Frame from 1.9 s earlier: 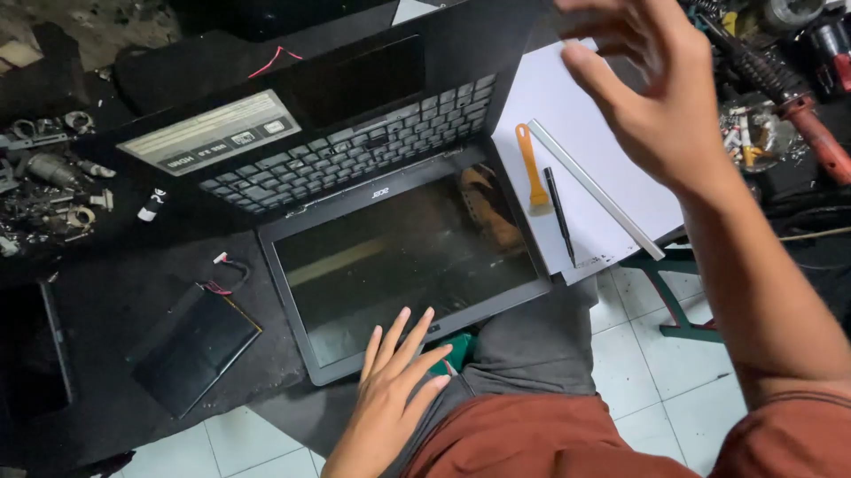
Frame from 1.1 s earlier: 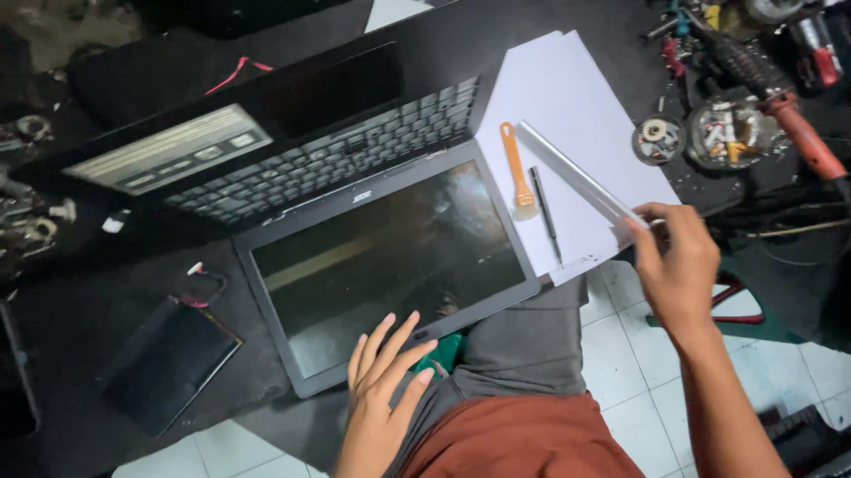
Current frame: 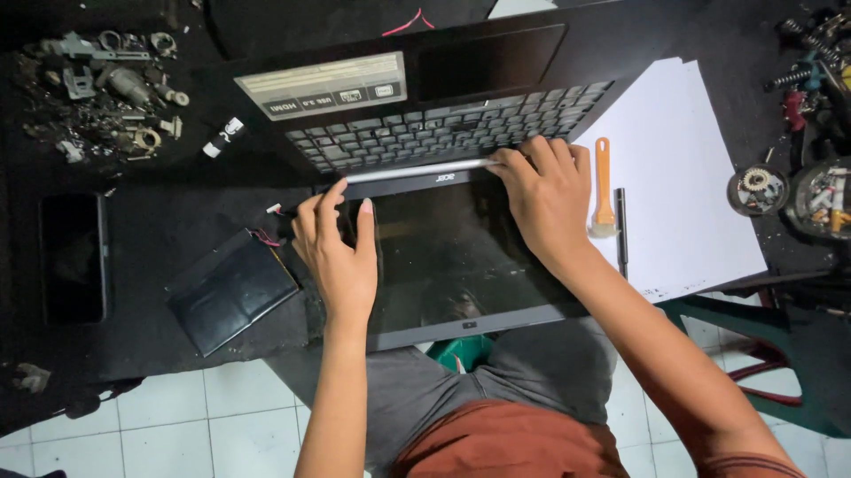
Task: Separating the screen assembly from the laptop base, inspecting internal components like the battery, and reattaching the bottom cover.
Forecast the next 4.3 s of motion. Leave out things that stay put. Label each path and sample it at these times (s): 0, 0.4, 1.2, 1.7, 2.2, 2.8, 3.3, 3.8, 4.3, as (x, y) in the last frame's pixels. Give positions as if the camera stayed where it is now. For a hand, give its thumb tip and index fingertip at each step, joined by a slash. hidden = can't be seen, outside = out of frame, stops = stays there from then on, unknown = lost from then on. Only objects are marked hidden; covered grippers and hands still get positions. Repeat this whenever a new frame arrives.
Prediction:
silver hinge cover strip: (420, 170) (424, 169) (447, 164) stops
right hand: (493, 165)/(500, 164) (495, 158)/(506, 168) (543, 153)/(548, 157) (541, 158)/(551, 165) (540, 163)/(555, 160) (539, 153)/(538, 156) (521, 168)/(513, 166) (538, 160)/(548, 156) (540, 156)/(549, 157)

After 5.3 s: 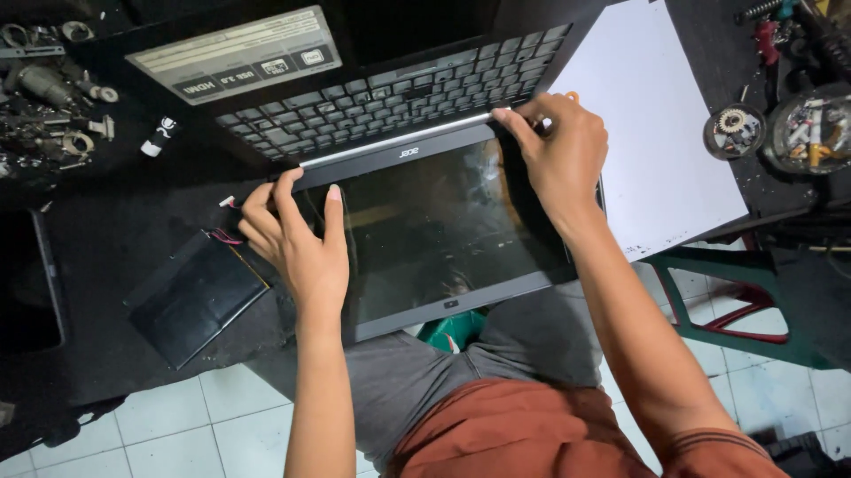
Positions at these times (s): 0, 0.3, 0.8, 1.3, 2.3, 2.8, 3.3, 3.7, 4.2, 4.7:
left hand: (330, 192)/(298, 176) (333, 191)/(300, 177) (336, 191)/(303, 173) (331, 193)/(305, 171) (334, 194)/(304, 178) (332, 194)/(306, 179) (310, 194)/(271, 183) (303, 178)/(279, 158) (315, 165)/(289, 135) (315, 164)/(287, 143)
right hand: (490, 114)/(513, 122) (494, 117)/(514, 121) (495, 115)/(518, 122) (506, 107)/(524, 116) (491, 133)/(481, 127) (457, 131)/(459, 138) (522, 103)/(557, 88) (511, 121)/(505, 90) (507, 116)/(500, 73) (506, 117)/(500, 82)

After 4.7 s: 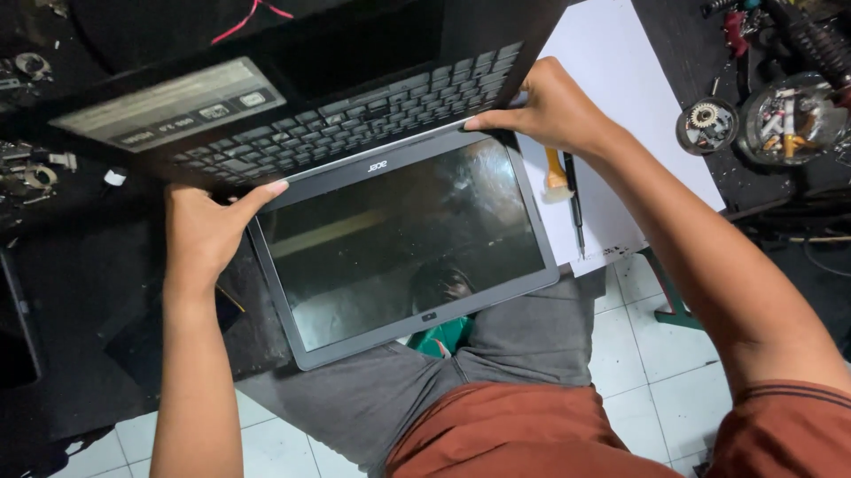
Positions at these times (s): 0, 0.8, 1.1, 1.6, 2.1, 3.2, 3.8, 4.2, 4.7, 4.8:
left hand: (281, 184)/(252, 164) (280, 185)/(256, 161) (279, 188)/(252, 164) (277, 188)/(257, 165) (279, 190)/(255, 166) (281, 186)/(223, 129) (270, 186)/(239, 153) (272, 188)/(229, 142) (274, 192)/(254, 156) (274, 193)/(257, 163)
right hand: (472, 125)/(464, 90) (473, 127)/(479, 126) (475, 115)/(481, 123) (477, 108)/(497, 47) (465, 120)/(504, 39) (464, 112)/(456, 80) (468, 116)/(462, 73) (467, 117)/(466, 72) (473, 117)/(472, 79) (472, 118)/(471, 79)

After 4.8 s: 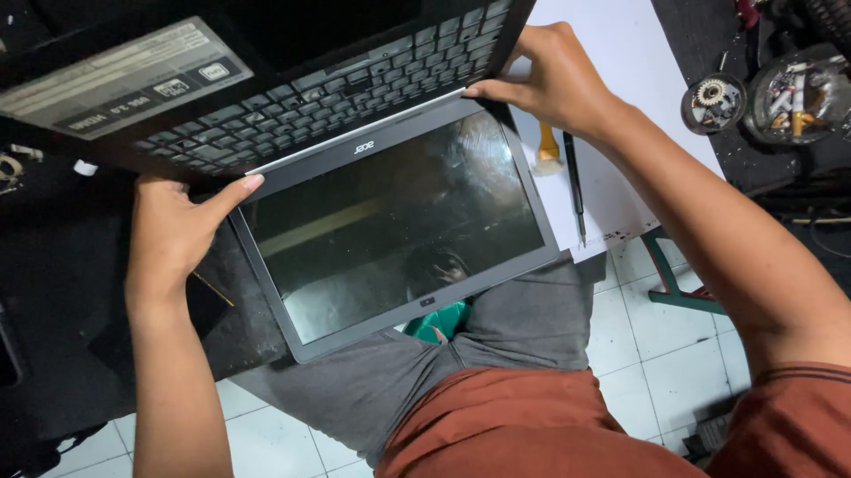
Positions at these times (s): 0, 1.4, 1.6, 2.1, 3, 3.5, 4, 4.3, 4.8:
left hand: (258, 180)/(238, 148) (203, 189)/(182, 179) (200, 191)/(152, 188) (293, 205)/(247, 184) (316, 207)/(252, 177) (308, 207)/(251, 179) stops
right hand: (468, 96)/(467, 53) (487, 67)/(500, 31) (490, 84)/(509, 95) (455, 97)/(475, 99) (464, 85)/(476, 95) (471, 85)/(476, 97) (503, 125)/(467, 98) (491, 122)/(468, 98) (511, 132)/(470, 94)

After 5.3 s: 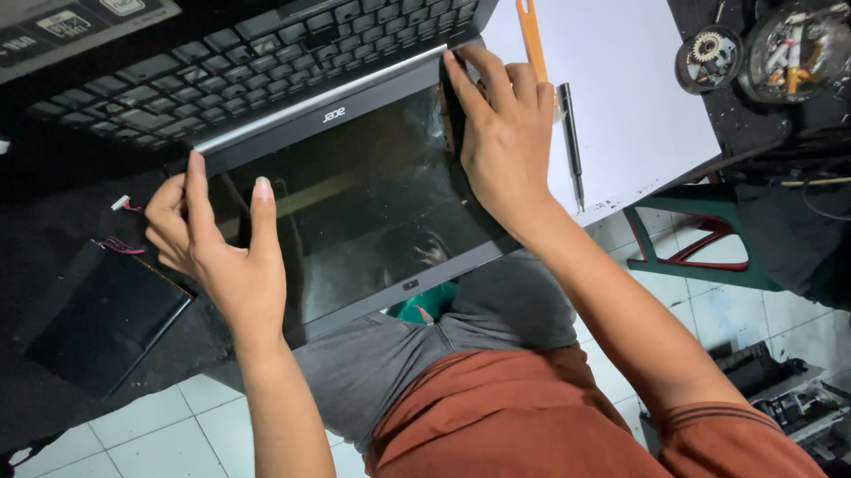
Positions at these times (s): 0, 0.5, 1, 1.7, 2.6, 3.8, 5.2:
silver hinge cover strip: (322, 98) (323, 99) (325, 99) (363, 154) (319, 112) (301, 106) (300, 108)
left hand: (263, 186)/(199, 157) (262, 185)/(199, 156) (263, 189)/(193, 153) (258, 181)/(234, 176) (241, 179)/(203, 157) (251, 185)/(198, 156) (262, 185)/(191, 156)
right hand: (481, 86)/(448, 52) (489, 96)/(446, 51) (480, 87)/(456, 52) (456, 131)/(450, 101) (428, 71)/(439, 80) (401, 61)/(399, 65) (375, 75)/(360, 76)

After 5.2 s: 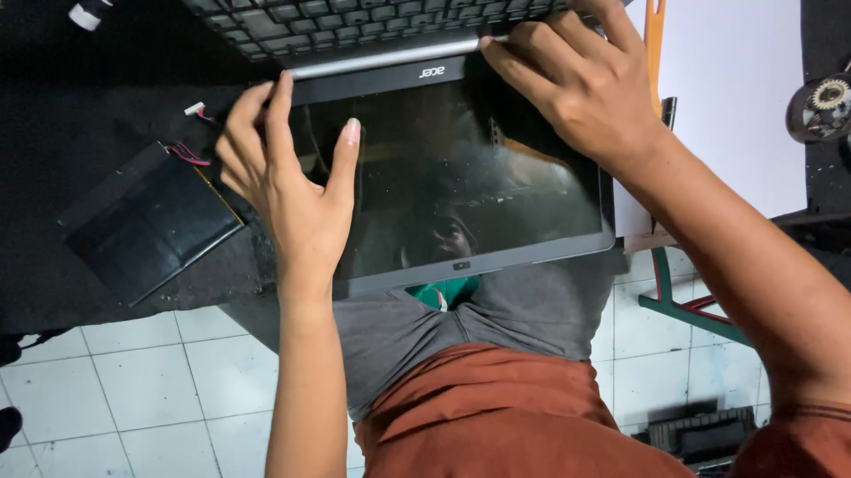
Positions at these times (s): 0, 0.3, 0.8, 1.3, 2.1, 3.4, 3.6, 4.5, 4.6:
silver hinge cover strip: (415, 54) (419, 51) (438, 47) (438, 47) (440, 50) (440, 43) stops
black Acer laptop: (429, 76) (429, 76) (429, 76) (438, 74) (430, 76) (454, 151) (458, 168) (444, 176) (440, 175)
left hand: (353, 126)/(293, 78) (348, 125)/(305, 85) (282, 113)/(282, 111) (160, 52)/outside (151, 21)/outside (278, 229)/(268, 215) (275, 250)/(286, 242) (285, 273)/(346, 275) (254, 282)/(354, 265)
right hand: (502, 38)/(487, 35) (489, 33)/(490, 43) (627, 35)/(626, 38) outside (522, 109)/(526, 50) (535, 126)/(550, 65) (544, 135)/(564, 61) (636, 181)/(633, 117) (622, 186)/(623, 123)

